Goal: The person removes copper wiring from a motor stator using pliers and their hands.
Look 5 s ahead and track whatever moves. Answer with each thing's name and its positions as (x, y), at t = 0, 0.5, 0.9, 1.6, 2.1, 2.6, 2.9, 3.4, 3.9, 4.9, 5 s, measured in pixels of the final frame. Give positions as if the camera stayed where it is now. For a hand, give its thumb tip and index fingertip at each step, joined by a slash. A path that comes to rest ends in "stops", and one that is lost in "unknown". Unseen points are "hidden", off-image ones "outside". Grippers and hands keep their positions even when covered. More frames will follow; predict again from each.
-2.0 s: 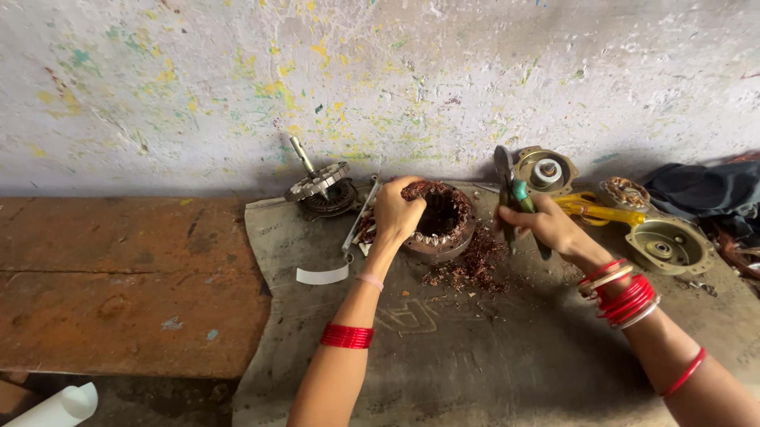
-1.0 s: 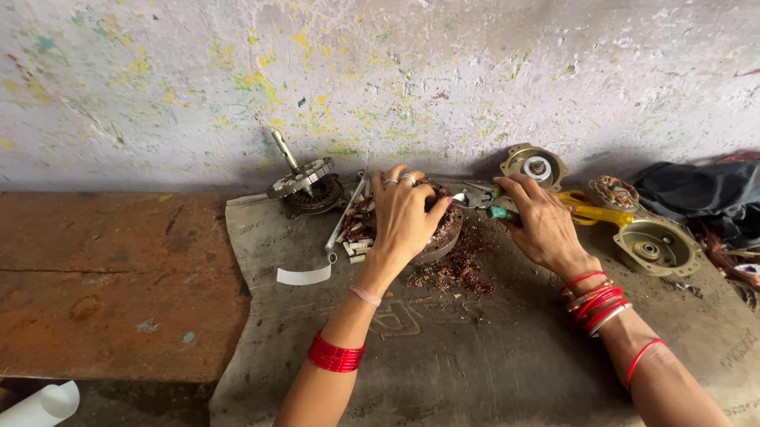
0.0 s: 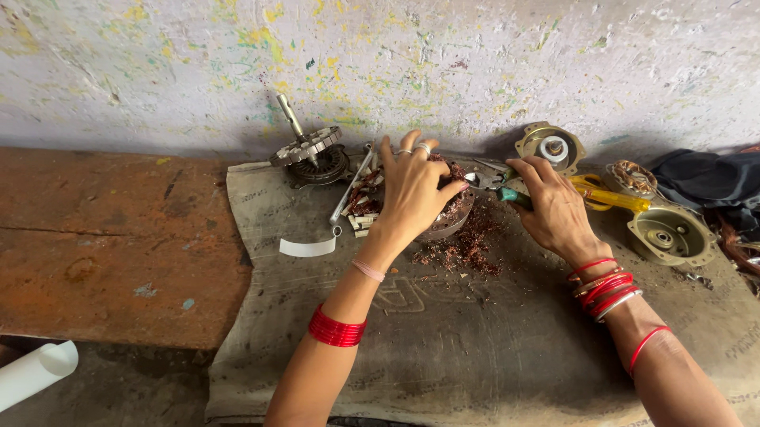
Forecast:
green-handled pliers: (502, 187) (502, 187) (503, 187) (502, 189) (500, 191) (501, 196) (489, 207) (492, 211) (501, 220) (499, 235) (496, 236)
left hand: (464, 186)/(443, 180) (456, 177)/(444, 181) (414, 144)/(401, 105) (428, 153)/(417, 157) (435, 155)/(415, 154) (434, 159)/(416, 149) (437, 175)/(418, 151) (434, 175)/(420, 149) (414, 177)/(424, 148) (413, 174)/(433, 154) (416, 170)/(434, 151)
right hand: (517, 206)/(512, 161) (520, 204)/(514, 158) (518, 206)/(516, 156) (520, 205)/(516, 152) (502, 211)/(515, 156) (532, 219)/(538, 160) (512, 238)/(523, 212) (521, 237)/(523, 220) (517, 260)/(498, 241) (520, 245)/(481, 232) (516, 262)/(467, 249)

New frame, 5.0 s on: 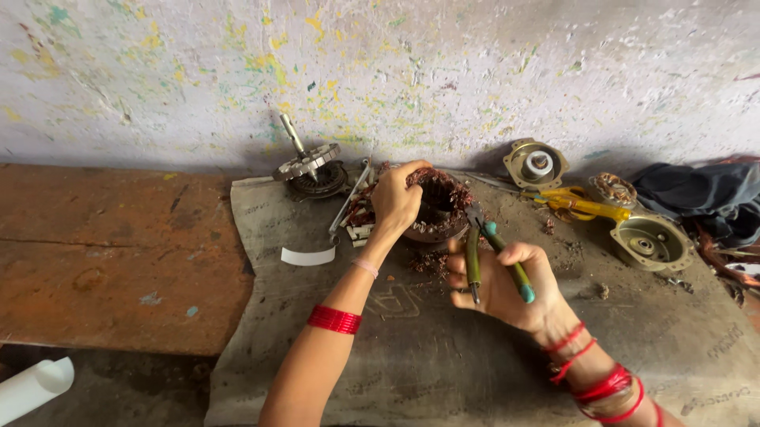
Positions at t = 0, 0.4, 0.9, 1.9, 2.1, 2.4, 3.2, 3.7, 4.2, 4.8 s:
green-handled pliers: (487, 237) (492, 234) (497, 227) (504, 215) (504, 214) (511, 218) (495, 221) (498, 227) (498, 221) (490, 218)
left hand: (412, 182)/(428, 164) (406, 185)/(423, 163) (407, 187)/(424, 166) (407, 188)/(424, 166) (407, 188)/(423, 166) (403, 190)/(419, 166) (405, 191)/(421, 166) (407, 190)/(423, 165) (403, 187)/(420, 161) (409, 200)/(419, 164)
right hand: (505, 260)/(461, 250) (506, 271)/(481, 265) (518, 256)/(516, 236) (513, 239)/(516, 240) (518, 233)/(506, 239) (518, 239)/(521, 221) (497, 240)/(517, 226) (498, 246)/(522, 240) (498, 240)/(518, 250) (490, 239)/(518, 243)

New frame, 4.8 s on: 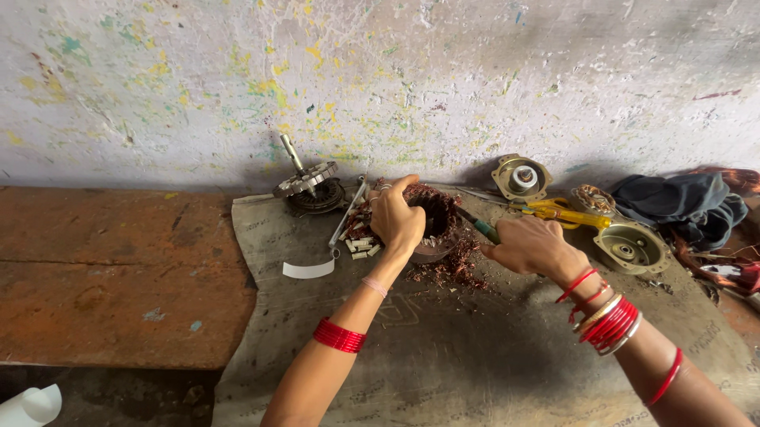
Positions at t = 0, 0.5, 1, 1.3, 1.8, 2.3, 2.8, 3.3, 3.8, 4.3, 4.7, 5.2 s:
green-handled pliers: (482, 228) (491, 236) (486, 246) (474, 241) (472, 243) (511, 246) (485, 247) (485, 242) (486, 227) (466, 225) (467, 225) (472, 233)
left hand: (405, 213)/(413, 179) (411, 212)/(420, 183) (405, 208)/(417, 184) (404, 207)/(411, 181) (406, 205)/(413, 179) (406, 210)/(414, 184) (405, 210)/(413, 183) (404, 208)/(413, 183) (405, 219)/(407, 185) (402, 217)/(401, 190) (402, 221)/(401, 194) (402, 218)/(398, 183)
right hand: (483, 248)/(509, 250) (508, 274)/(494, 256) (506, 271)/(476, 258) (492, 263)/(465, 243) (494, 259)/(460, 241) (506, 279)/(492, 263) (498, 273)/(490, 268) (497, 266)/(493, 262) (510, 256)/(507, 244) (491, 249)/(488, 245) (490, 247)/(493, 235) (480, 262)/(480, 253)

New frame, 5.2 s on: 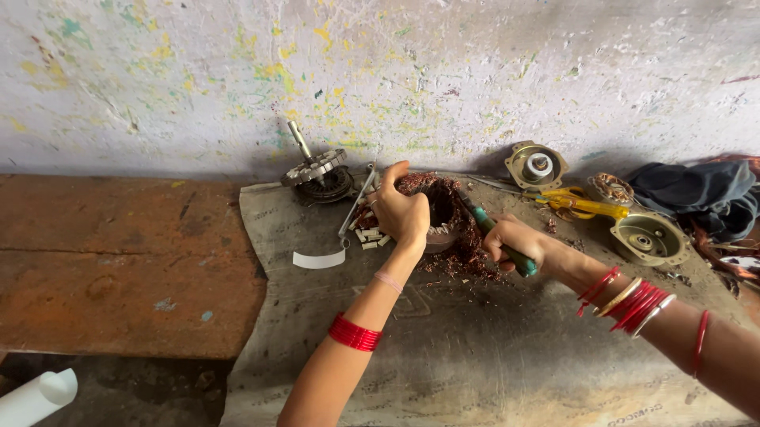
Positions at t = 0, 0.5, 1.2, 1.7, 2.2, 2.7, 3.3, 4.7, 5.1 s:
green-handled pliers: (484, 223) (483, 231) (561, 215) (517, 214) (506, 207) (496, 196) (549, 169) (504, 202) (500, 204)
left hand: (412, 207)/(409, 171) (412, 207)/(417, 187) (411, 199)/(411, 185) (413, 199)/(415, 184) (410, 186)/(416, 185) (414, 191)/(405, 168) (445, 178)/(435, 152) (424, 173)/(423, 173) (424, 173)/(423, 171)
right hand: (493, 253)/(493, 244) (486, 257)/(474, 239) (574, 210)/(551, 202) (503, 211)/(480, 222) (506, 224)/(521, 188) (516, 216)/(516, 171) (531, 170)/(521, 165) (531, 216)/(516, 184) (514, 220)/(516, 190)

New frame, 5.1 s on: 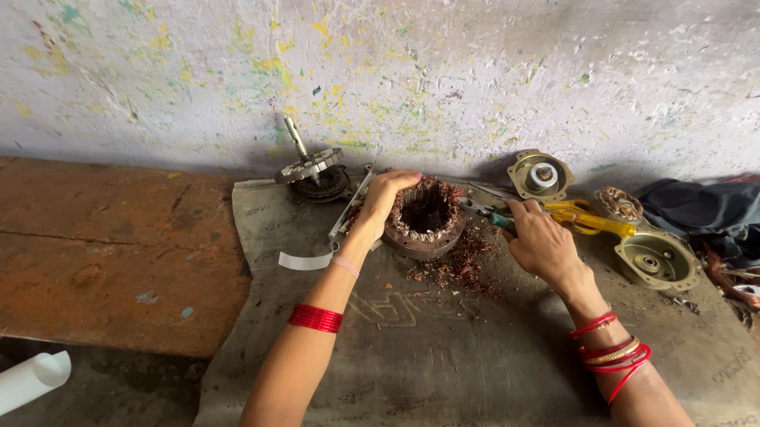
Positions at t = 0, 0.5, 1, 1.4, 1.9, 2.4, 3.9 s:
green-handled pliers: (496, 216) (494, 224) (484, 223) (482, 227) (484, 232) (475, 240) (545, 228)
left hand: (418, 180)/(419, 177) (423, 193)/(416, 177) (423, 195)/(413, 176) (422, 197)/(413, 177) (403, 207)/(411, 177) (404, 207)/(410, 180) (412, 205)/(416, 181)
right hand: (509, 234)/(513, 203) (501, 234)/(512, 236) (509, 246)/(514, 226) (507, 251)/(508, 245) (493, 264)/(482, 253) (488, 252)/(463, 245) (530, 249)/(538, 241)

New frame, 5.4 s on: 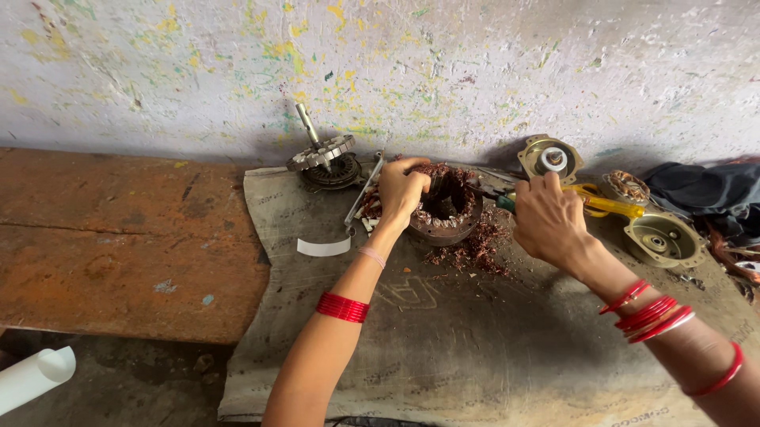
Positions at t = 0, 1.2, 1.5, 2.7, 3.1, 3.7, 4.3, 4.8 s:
green-handled pliers: (503, 199) (441, 255) (526, 199) (503, 192) (501, 186) (507, 202) (517, 208) (519, 227)
left hand: (424, 189)/(428, 162) (421, 187)/(420, 159) (420, 188)/(420, 160) (423, 192)/(425, 164) (422, 190)/(424, 162) (424, 193)/(427, 164) (426, 189)/(433, 163) (431, 187)/(446, 167)
right hand: (534, 218)/(529, 194) (465, 296)/(445, 278) (516, 213)/(503, 214) (502, 216)/(503, 195) (507, 203)/(503, 177) (522, 231)/(501, 209) (542, 239)/(516, 225) (538, 257)/(506, 242)

